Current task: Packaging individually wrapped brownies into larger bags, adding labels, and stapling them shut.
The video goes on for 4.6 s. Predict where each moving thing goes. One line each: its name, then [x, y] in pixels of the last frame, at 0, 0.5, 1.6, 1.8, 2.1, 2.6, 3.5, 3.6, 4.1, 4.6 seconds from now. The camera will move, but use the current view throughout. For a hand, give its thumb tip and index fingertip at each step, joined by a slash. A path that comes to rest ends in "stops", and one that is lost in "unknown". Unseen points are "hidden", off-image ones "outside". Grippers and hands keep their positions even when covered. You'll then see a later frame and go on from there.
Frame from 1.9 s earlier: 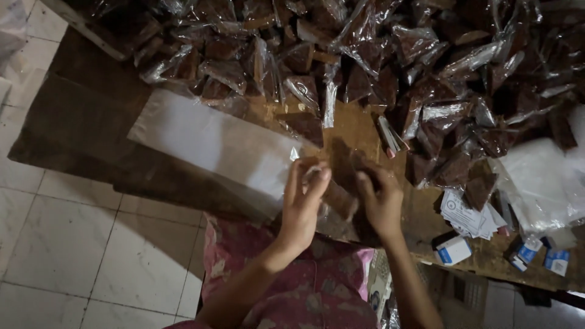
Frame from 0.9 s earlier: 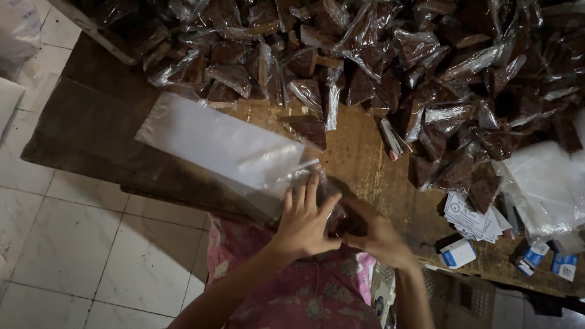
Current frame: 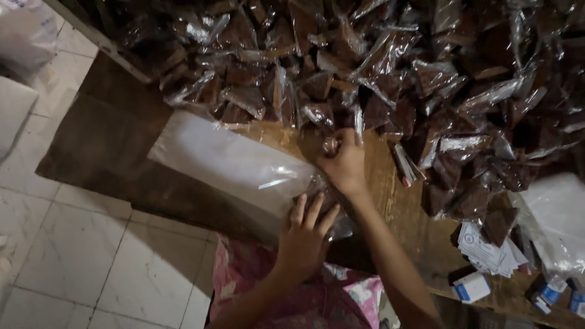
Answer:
clear plastic bag: [311, 192] [305, 186] [311, 193] [320, 201] [320, 201] [320, 201] [315, 192] [314, 188] [309, 168] [305, 172]
wrapped brownie: [320, 144] [359, 163] hidden hidden hidden hidden hidden hidden hidden hidden
wrapped brownie: hidden hidden [280, 97] [280, 97] [278, 84] [343, 179] [363, 232] hidden hidden hidden
wrapped brownie: hidden hidden [347, 129] [347, 129] [357, 124] [383, 206] hidden hidden hidden hidden
left hand: [331, 233]/[338, 207] [332, 213]/[340, 191] [355, 245]/[345, 233] [309, 126]/[296, 121] [285, 95]/[269, 88] [347, 180]/[328, 151] [360, 255]/[358, 215] [346, 244]/[354, 224] [317, 195]/[314, 198] [345, 231]/[355, 207]
right hand: [323, 158]/[335, 137] [341, 175]/[374, 148] [351, 245]/[340, 240] [336, 143]/[355, 126] [361, 120]/[383, 125] [372, 216]/[389, 205] [350, 232]/[364, 212] [340, 255]/[349, 221] [349, 239]/[345, 234] [509, 251]/[519, 246]

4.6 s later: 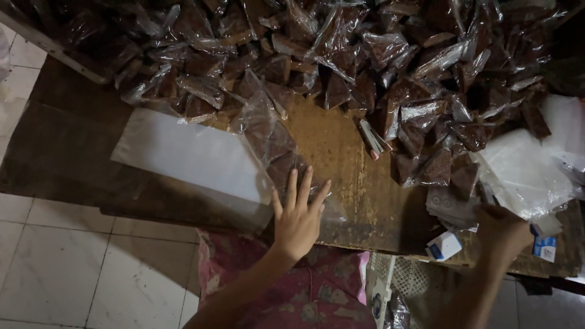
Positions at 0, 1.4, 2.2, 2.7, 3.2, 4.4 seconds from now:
clear plastic bag: [276, 151] [273, 135] [273, 140] [285, 158] [295, 165] [292, 158]
white paper label: hidden [296, 163] [283, 157] [294, 165] [299, 168] [298, 162]
pair of wrapped brownies: hidden hidden [352, 140] [324, 226] [337, 220] hidden
left hand: [323, 206]/[330, 181] [301, 170]/[298, 150] [333, 147]/[317, 130] [313, 225]/[312, 222] [327, 219]/[322, 219] [337, 215]/[335, 214]
right hand: [480, 208]/[488, 202] [315, 197]/[299, 190] [336, 139]/[365, 123] [332, 234]/[315, 211] [341, 229]/[351, 222] [343, 191]/[330, 189]

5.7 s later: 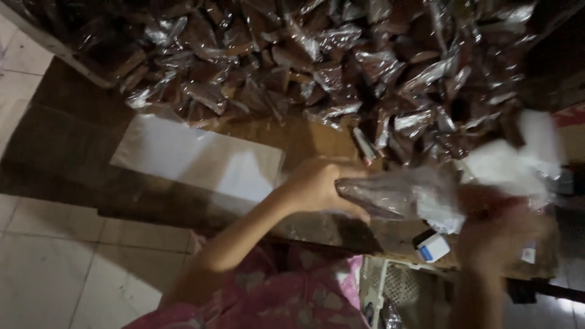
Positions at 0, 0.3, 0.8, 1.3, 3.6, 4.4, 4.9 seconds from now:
clear plastic bag: [393, 194] [391, 202] [357, 219] [373, 225] [345, 189] outside hidden
left hand: [366, 220]/[380, 174] [373, 213]/[380, 185] [366, 226]/[364, 209] [392, 220]/[383, 206] [373, 214]/[323, 181] [193, 250]/[184, 246] [175, 242]/[171, 241]
right hand: [474, 199]/[472, 211] [445, 223]/[452, 202] [382, 216]/[389, 210] [387, 232]/[387, 210] [395, 154]/[385, 153] outside outside/[470, 321]

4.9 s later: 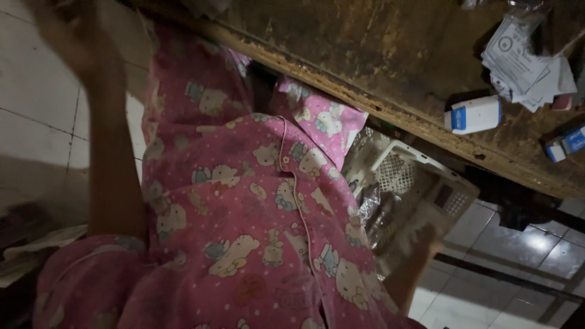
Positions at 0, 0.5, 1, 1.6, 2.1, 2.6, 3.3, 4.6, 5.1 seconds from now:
right hand: [446, 233]/[447, 226] [473, 135]/[467, 134] [346, 194]/[373, 184] [349, 175]/[349, 169] [360, 175]/[339, 177] [362, 167]/[346, 174] outside unknown

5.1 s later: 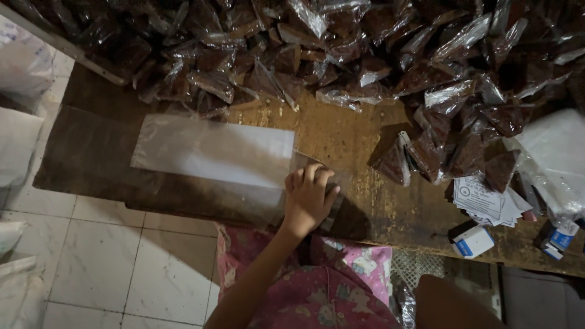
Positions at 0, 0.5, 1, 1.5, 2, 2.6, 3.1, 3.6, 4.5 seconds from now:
clear plastic bag: [270, 194] [275, 195] [290, 197] [281, 190] [282, 202] [283, 189] [286, 181] [299, 193] [292, 183]
wrapped brownie: [391, 163] [391, 163] [387, 177] [318, 187] [307, 220] [309, 192] [307, 195] [304, 197] hidden
wrapped brownie: [426, 155] [426, 155] [419, 164] [365, 186] [378, 201] [323, 222] hidden hidden hidden
wrapped brownie: [347, 96] [347, 96] [347, 96] [347, 96] [347, 96] [347, 96] [347, 96] [344, 104] [364, 178]
left hand: [339, 187]/[330, 175] [344, 193]/[336, 180] [379, 203]/[366, 170] [320, 204]/[311, 201] [308, 220]/[305, 218] [302, 222]/[301, 221] [323, 196]/[313, 189] [335, 123]/[344, 102] [333, 214]/[317, 197]

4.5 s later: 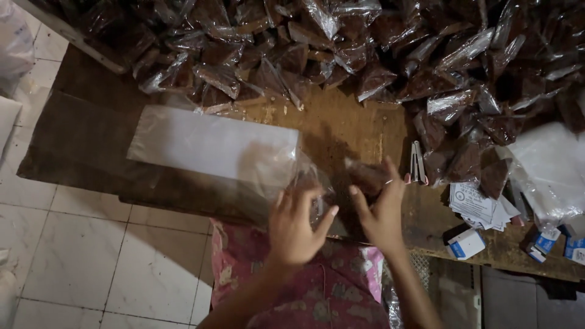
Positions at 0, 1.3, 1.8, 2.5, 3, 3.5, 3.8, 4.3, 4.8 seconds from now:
clear plastic bag: [294, 178] [275, 157] [298, 146] [314, 171] [314, 171] [314, 171] [314, 171] [305, 158] [305, 163]
wrapped brownie: [367, 175] [322, 194] hidden hidden hidden hidden hidden hidden hidden
wrapped brownie: [375, 82] [375, 82] [375, 82] [376, 78] [412, 140] [385, 184] [377, 187] [386, 168] [338, 217]
wrapped brownie: hidden hidden hidden hidden hidden [334, 81] [327, 91] [371, 169] hidden
left hand: [338, 210]/[323, 193] [314, 206]/[312, 183] [337, 187]/[315, 167] [343, 110]/[338, 89] [344, 91]/[351, 77] [334, 113]/[341, 90] [317, 89]/[319, 80] [364, 191]/[359, 180] [318, 209]/[317, 202]
right hand: [354, 193]/[382, 161] [323, 206]/[323, 190] [347, 198]/[358, 194] [365, 72]/[397, 74] [397, 144]/[406, 131] [372, 197]/[386, 190] [367, 201]/[386, 199] [376, 165]/[395, 145] [341, 238]/[340, 198]

